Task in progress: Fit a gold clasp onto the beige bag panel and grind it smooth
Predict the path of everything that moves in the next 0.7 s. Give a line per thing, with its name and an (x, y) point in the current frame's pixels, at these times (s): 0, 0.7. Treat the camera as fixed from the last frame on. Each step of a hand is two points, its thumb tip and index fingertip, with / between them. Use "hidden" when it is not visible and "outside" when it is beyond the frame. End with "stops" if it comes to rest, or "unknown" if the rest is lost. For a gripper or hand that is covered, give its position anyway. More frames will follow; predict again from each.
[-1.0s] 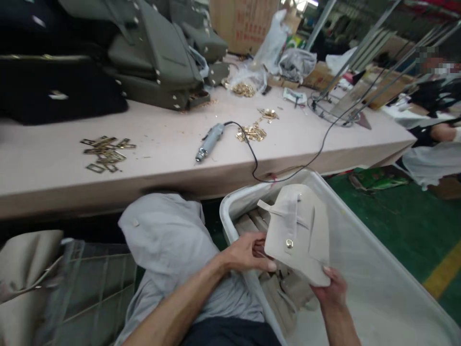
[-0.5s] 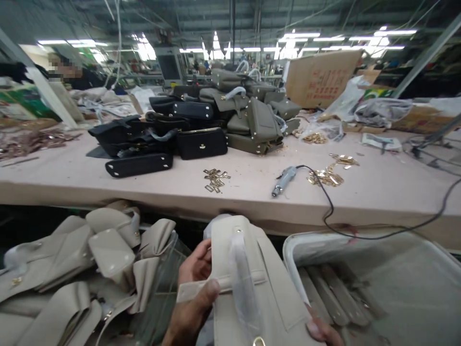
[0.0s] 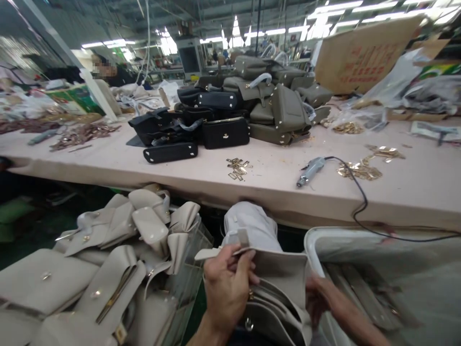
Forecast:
beige leather handbag: (272, 300) (282, 308)
left hand: (251, 252)/(248, 254) (253, 224)/(269, 241)
right hand: (317, 276)/(296, 287) (295, 276)/(289, 266)

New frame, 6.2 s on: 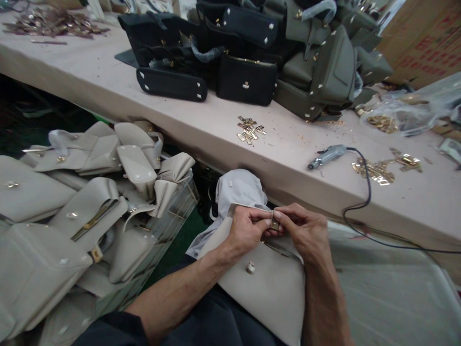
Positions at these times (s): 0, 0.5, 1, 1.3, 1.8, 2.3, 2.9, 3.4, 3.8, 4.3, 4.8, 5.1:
gold clasp plate: (274, 222) (273, 223) (273, 217) (281, 213) (287, 216) (287, 220) (287, 216) stops
left hand: (277, 223)/(283, 221) (278, 223)/(273, 221) (278, 219)/(273, 219) (285, 219)/(283, 212) (295, 221)/(293, 218) (294, 225)/(293, 220) (289, 224)/(290, 218) (294, 224)/(288, 220) (290, 224)/(289, 219) (292, 225)/(287, 218) (287, 225)/(286, 218) (286, 223)/(282, 218)
right hand: (276, 214)/(275, 213) (277, 217)/(276, 211) (283, 227)/(271, 219) (289, 217)/(285, 212) (292, 215)/(289, 207) (293, 211)/(288, 213) (291, 212)/(289, 207) (290, 213)/(288, 207) (292, 212)/(289, 206) (290, 215)/(289, 207) (284, 222)/(285, 207) (281, 221)/(283, 207)

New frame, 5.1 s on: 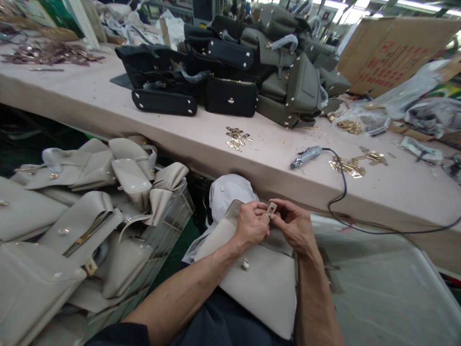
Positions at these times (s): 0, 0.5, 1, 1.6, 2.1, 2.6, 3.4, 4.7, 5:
beige leather handbag: (256, 275) (256, 270) (240, 241) (235, 236) (236, 235) (237, 235) (254, 256) (255, 261) (254, 262)
gold clasp plate: (272, 209) (270, 210) (264, 203) (266, 203) (265, 202) (267, 201) (266, 198) (270, 201) (270, 202)
thin gold rectangular frame: hidden hidden hidden hidden hidden hidden (280, 182) (273, 209) (273, 211)
left hand: (273, 215)/(270, 211) (277, 215)/(274, 214) (268, 206)/(268, 206) (269, 207)/(267, 208) (271, 205)/(268, 205) (269, 207)/(268, 206) (269, 203)/(270, 204) (272, 204)/(278, 208) (273, 203)/(277, 210)
right hand: (269, 214)/(270, 202) (274, 206)/(271, 207) (264, 191)/(264, 197) (239, 141)/(237, 143) (237, 144)/(235, 145) unknown

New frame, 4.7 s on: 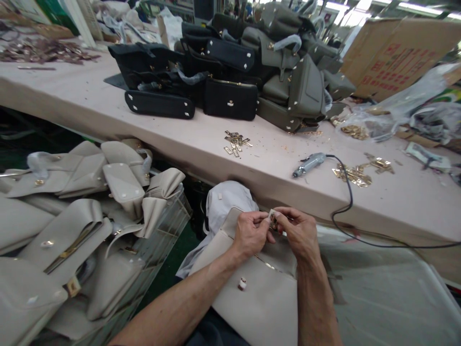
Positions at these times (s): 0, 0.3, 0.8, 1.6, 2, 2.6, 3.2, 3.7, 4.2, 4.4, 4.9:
beige leather handbag: (254, 286) (254, 288) (254, 288) (254, 293) (254, 296) (254, 276) (255, 257) (250, 283) (259, 264) (261, 262) (265, 259)
grey corded rotary tool: (310, 164) (310, 164) (310, 164) (310, 164) (310, 164) (310, 164) (310, 163) (324, 165) (318, 189) (320, 196) (329, 200)
thin gold rectangular frame: (274, 221) (274, 223) (273, 222) (274, 225) (273, 226) (278, 170) (276, 160) stops
left hand: (273, 219)/(280, 224) (275, 219)/(279, 226) (274, 221)/(278, 228) (274, 220)/(274, 228) (274, 221)/(276, 229) (274, 222)/(273, 222) (270, 218)/(269, 217) (270, 222)/(271, 220) stops
right hand: (274, 211)/(274, 212) (271, 213)/(271, 213) (270, 215)/(271, 214) (271, 216)/(271, 217) (275, 217)/(273, 217) (282, 165)/(283, 165) (306, 158)/(318, 165) (320, 160)/(326, 158) (313, 183)/(311, 178) (332, 183)/(319, 183) (358, 196)/(341, 187)

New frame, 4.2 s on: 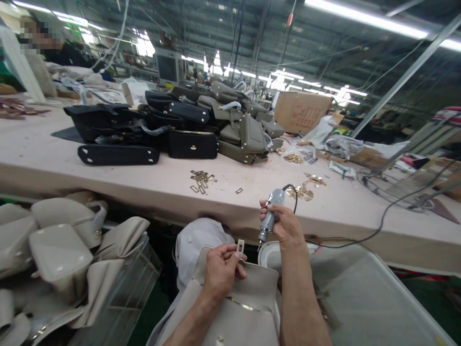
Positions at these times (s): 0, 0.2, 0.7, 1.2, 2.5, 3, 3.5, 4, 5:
beige leather handbag: (234, 309) (236, 306) (238, 300) (231, 321) (235, 342) (235, 343) (235, 339) (232, 321) outside
grey corded rotary tool: (272, 212) (272, 219) (279, 221) (284, 227) (279, 224) (274, 223) (268, 219) (263, 212) (263, 217)
left hand: (242, 252)/(241, 252) (243, 251)/(240, 250) (246, 252)/(242, 250) (246, 254)/(243, 252) (244, 253)/(245, 257) (243, 255)/(245, 258) (245, 255)/(246, 262) (244, 252)/(244, 260) (246, 257)/(246, 266)
right hand: (266, 208)/(265, 204) (275, 207)/(269, 208) (293, 214)/(283, 208) (304, 217)/(287, 212) (254, 220)/(260, 224) (248, 222)/(255, 224) (260, 222)/(255, 216) (277, 212)/(252, 203) (243, 218)/(250, 218)

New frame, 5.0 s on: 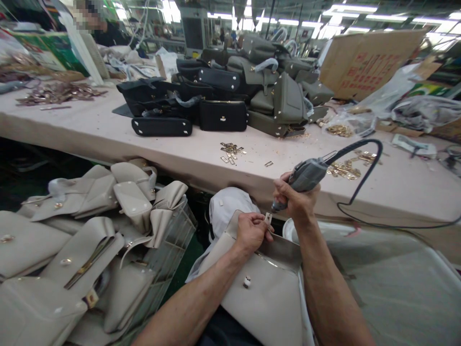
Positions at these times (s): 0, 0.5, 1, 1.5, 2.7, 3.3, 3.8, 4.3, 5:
beige leather handbag: (259, 284) (255, 278) (256, 267) (256, 267) (258, 286) (257, 282) (258, 275) (259, 269) (258, 276)
grey corded rotary tool: (300, 183) (299, 183) (299, 180) (299, 180) (316, 177) (310, 161) (306, 161) stops
left hand: (274, 221)/(273, 229) (275, 219)/(273, 227) (275, 219)/(272, 225) (276, 218)/(271, 224) (274, 218)/(272, 225) (273, 218)/(273, 216) (272, 214)/(272, 213) (274, 216)/(277, 215) (272, 217)/(276, 217)
right hand: (276, 183)/(283, 184) (334, 178)/(288, 174) (318, 176)/(288, 171) (314, 181)/(289, 168) (333, 179)/(308, 166) (308, 156)/(316, 154) (301, 170)/(305, 170) (272, 213)/(272, 211) (273, 215)/(272, 213)

